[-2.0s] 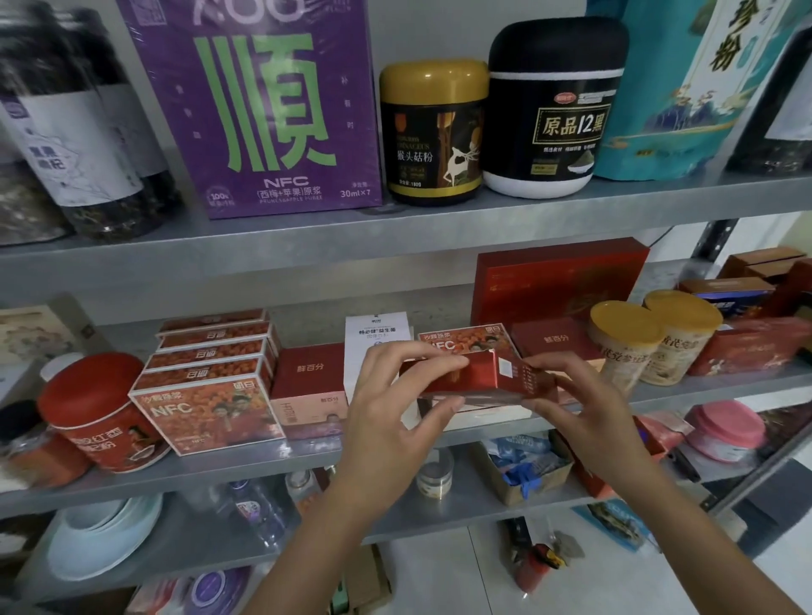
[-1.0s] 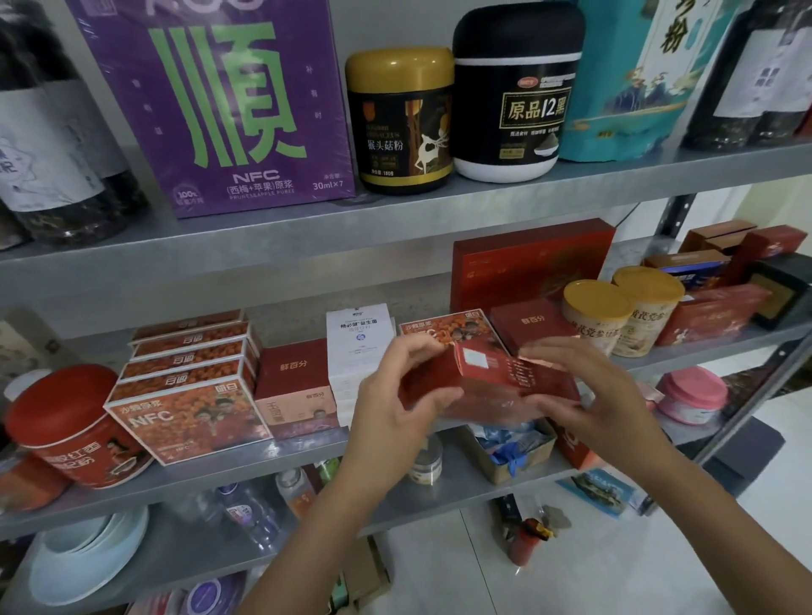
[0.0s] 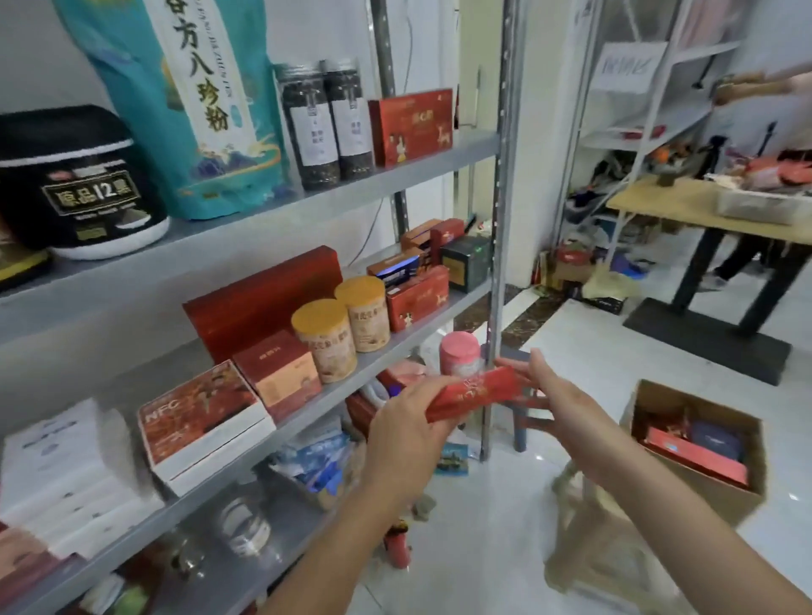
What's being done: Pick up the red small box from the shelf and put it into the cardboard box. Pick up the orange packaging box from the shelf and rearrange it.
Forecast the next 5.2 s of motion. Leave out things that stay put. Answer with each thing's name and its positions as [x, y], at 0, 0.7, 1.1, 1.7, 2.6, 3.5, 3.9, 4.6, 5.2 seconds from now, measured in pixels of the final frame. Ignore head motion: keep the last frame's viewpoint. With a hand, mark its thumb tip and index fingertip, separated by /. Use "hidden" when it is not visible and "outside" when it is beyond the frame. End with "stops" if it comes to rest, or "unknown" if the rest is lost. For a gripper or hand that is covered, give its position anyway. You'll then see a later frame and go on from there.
shiny red flat box: [476, 393] [718, 442] [725, 440] [723, 436] [730, 391] hidden hidden hidden hidden
orange NFC juice box: [199, 412] [199, 412] [199, 412] [199, 412] [199, 412] [199, 412] [199, 412] [216, 428] [206, 438]
left hand: [457, 410]/[456, 373] [697, 441]/[696, 442] [696, 408]/[698, 432] [654, 400]/[638, 375] [629, 374]/[605, 354] [228, 451]/[165, 424] [220, 456]/[178, 414] [220, 503]/[203, 443] [210, 469]/[200, 462]
right hand: [522, 349]/[487, 363] [795, 440]/[767, 435] [782, 452]/[768, 431] [737, 439]/[764, 434] [703, 379]/[710, 374] [296, 401]/[278, 359] [263, 418]/[228, 380] [262, 435]/[262, 401] [251, 427]/[230, 438]

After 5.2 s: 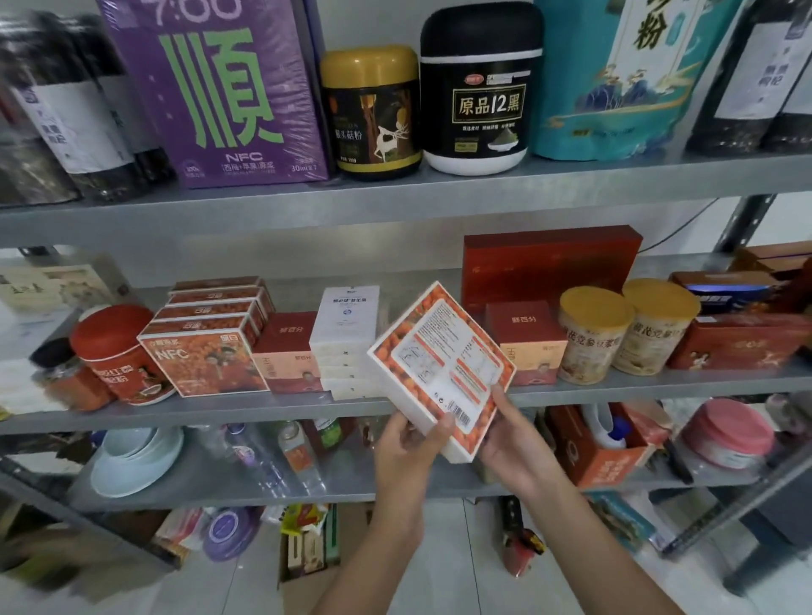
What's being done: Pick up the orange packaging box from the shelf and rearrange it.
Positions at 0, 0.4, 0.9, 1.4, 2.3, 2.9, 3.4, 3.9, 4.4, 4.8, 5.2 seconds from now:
orange NFC juice box: [441, 370] [430, 426] [432, 393] [412, 407] [410, 375] [361, 360] [365, 365] [405, 381] [438, 414] [425, 363] [412, 353]
orange NFC juice box: [462, 396] [462, 396] [462, 396] [462, 396] [462, 396] [451, 363] [454, 407] [557, 460] [581, 412] [517, 380] [488, 372]
left hand: [450, 412]/[440, 396] [362, 419]/[379, 406] [388, 408]/[373, 376] [367, 373]/[392, 378] [363, 396]/[365, 383] [324, 382]/[321, 368] [313, 390]/[320, 381] [348, 408]/[360, 403] [392, 430]/[401, 436] [420, 413]/[422, 408] [457, 397]/[447, 382]
right hand: [486, 388]/[460, 383] [478, 396]/[465, 386] [442, 418]/[455, 366] [448, 420]/[468, 363] [473, 379]/[453, 385] [452, 414]/[449, 364] [509, 488]/[467, 421] [612, 548]/[575, 478] [617, 484]/[603, 427] [564, 453]/[540, 392] [524, 427]/[508, 384]

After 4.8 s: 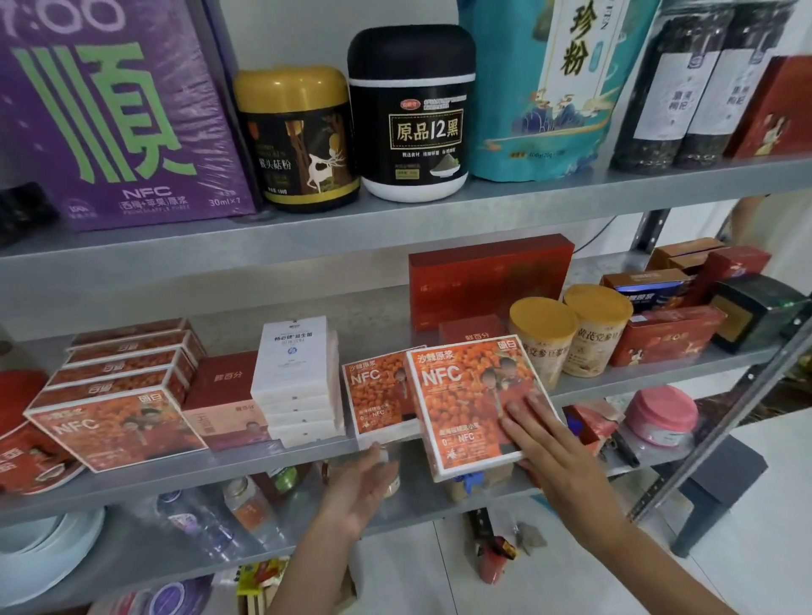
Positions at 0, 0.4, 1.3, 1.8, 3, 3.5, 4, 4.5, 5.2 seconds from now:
orange NFC juice box: [480, 403] [449, 395] [444, 397] [447, 445] [414, 437] [410, 426] [386, 393] [388, 377] [391, 373]
left hand: [383, 449]/[385, 443] [422, 432]/[408, 415] [487, 410]/[452, 389] [404, 454]/[399, 414] [397, 430]/[406, 409] [391, 441]/[378, 418] [323, 381]/[298, 334] [325, 388]/[300, 339] [342, 383]/[303, 339]
right hand: [532, 470]/[504, 414] [491, 450]/[472, 410] [448, 479]/[470, 409] [489, 467]/[470, 442] [456, 469]/[457, 410] [459, 442]/[456, 436] [415, 407]/[425, 409] [406, 402]/[446, 396] [483, 392]/[493, 350]

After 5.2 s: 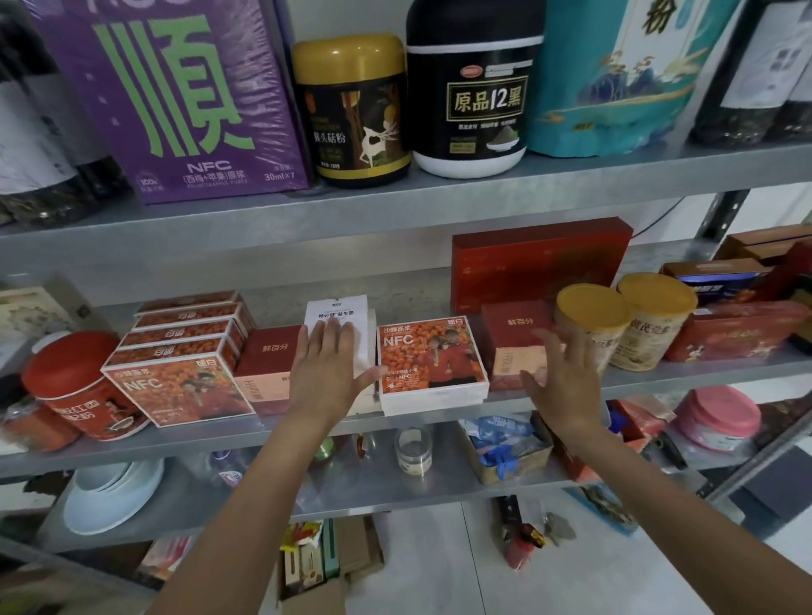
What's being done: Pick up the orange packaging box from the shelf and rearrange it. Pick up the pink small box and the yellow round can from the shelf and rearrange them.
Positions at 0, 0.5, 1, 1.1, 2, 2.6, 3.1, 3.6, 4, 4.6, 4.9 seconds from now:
small pink-red box: [518, 342] [518, 346] [517, 350] [517, 351] [528, 361] [568, 367] [589, 361] [588, 358] [596, 359] [578, 366] [572, 361]
left hand: [383, 361]/[346, 316] [450, 395]/[437, 341] [448, 389]/[438, 340] [448, 388]/[438, 339] [472, 375]/[441, 335] [568, 369]/[516, 332] [574, 349]/[546, 322] [562, 355]/[571, 357] [598, 360]/[528, 320] [544, 351]/[535, 342] [560, 359]/[536, 346]
right hand: [525, 379]/[538, 337] [520, 382]/[507, 331] [511, 394]/[499, 340] [509, 391]/[498, 336] [504, 348]/[519, 330] [583, 306]/[588, 294] [613, 349]/[579, 338] [636, 359]/[570, 361] [606, 357]/[576, 341] [610, 365]/[606, 331] [602, 349]/[591, 318]

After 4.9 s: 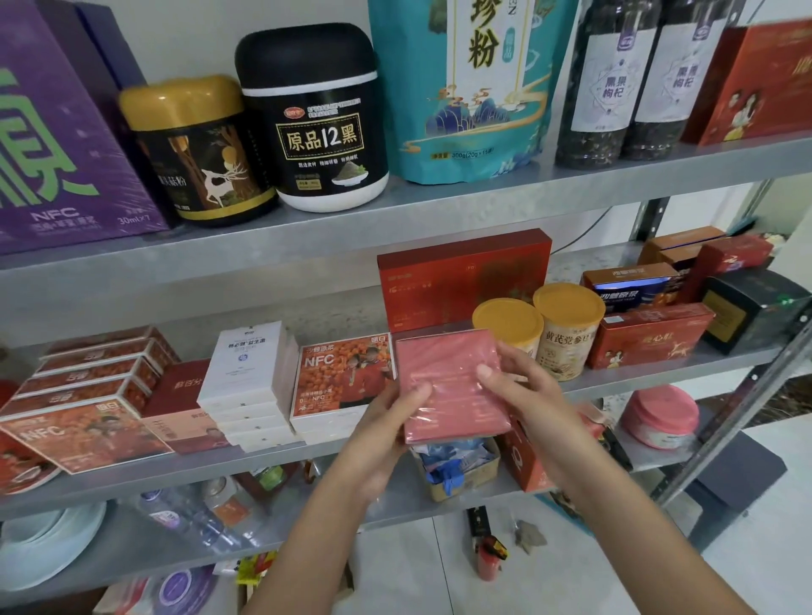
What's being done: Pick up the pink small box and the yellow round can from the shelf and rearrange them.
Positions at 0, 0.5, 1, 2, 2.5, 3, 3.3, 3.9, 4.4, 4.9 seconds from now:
small pink-red box: [452, 385] [455, 390] [459, 392] [428, 370] stops
yellow-lidded round can: [509, 328] [509, 328] [509, 328] [509, 328] [509, 328] [509, 328] [511, 345] [548, 363] [555, 403] [534, 427]
left hand: [440, 385]/[434, 368] [450, 393]/[419, 355] [450, 431]/[411, 338] [365, 433]/[351, 361] [436, 394]/[403, 325] [436, 386]/[447, 340] [432, 389]/[445, 341] [461, 379]/[450, 342] [498, 351]/[570, 399] [491, 371]/[542, 405]
right hand: [474, 373]/[479, 339] [454, 419]/[490, 328] [467, 435]/[462, 355] [440, 390]/[429, 335] [481, 364]/[501, 305] [473, 352]/[505, 315] [479, 353]/[492, 295] [518, 380]/[502, 305] [523, 307]/[507, 339] [504, 338]/[516, 354]

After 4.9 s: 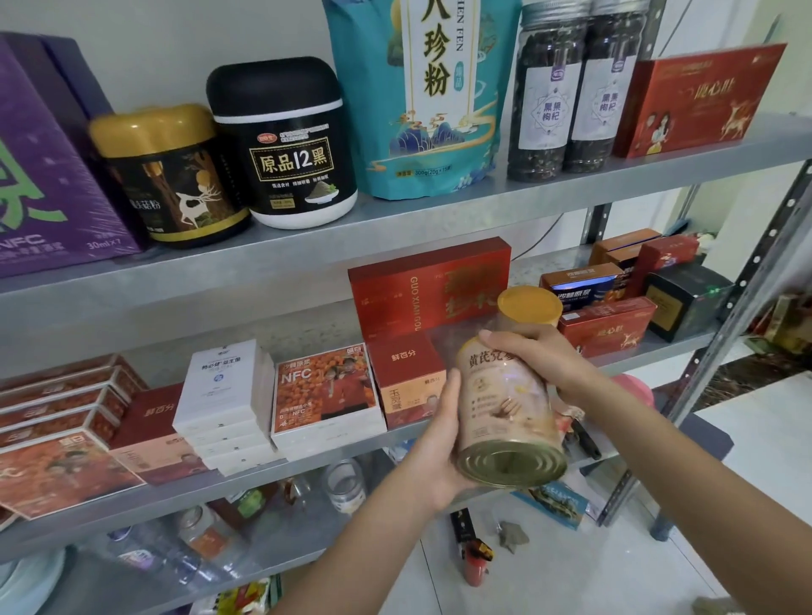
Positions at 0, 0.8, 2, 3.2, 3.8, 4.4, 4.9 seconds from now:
yellow-lidded round can: [505, 410] [502, 403] [551, 375] [471, 347] [485, 340] stops
yellow-lidded round can: [529, 312] [529, 312] [529, 312] [529, 312] [542, 317] [686, 294] [633, 341]
left hand: [465, 369]/[513, 398] [476, 376]/[483, 382] [494, 363]/[553, 394] [438, 390]/[410, 335] [489, 350]/[487, 312] [545, 279]/[558, 292] [537, 332]/[602, 352]
right hand: [474, 338]/[486, 353] [483, 343]/[496, 359] [566, 325]/[520, 346] [452, 359]/[462, 305] [520, 343]/[510, 278] [602, 272]/[561, 264] [555, 301]/[545, 342]

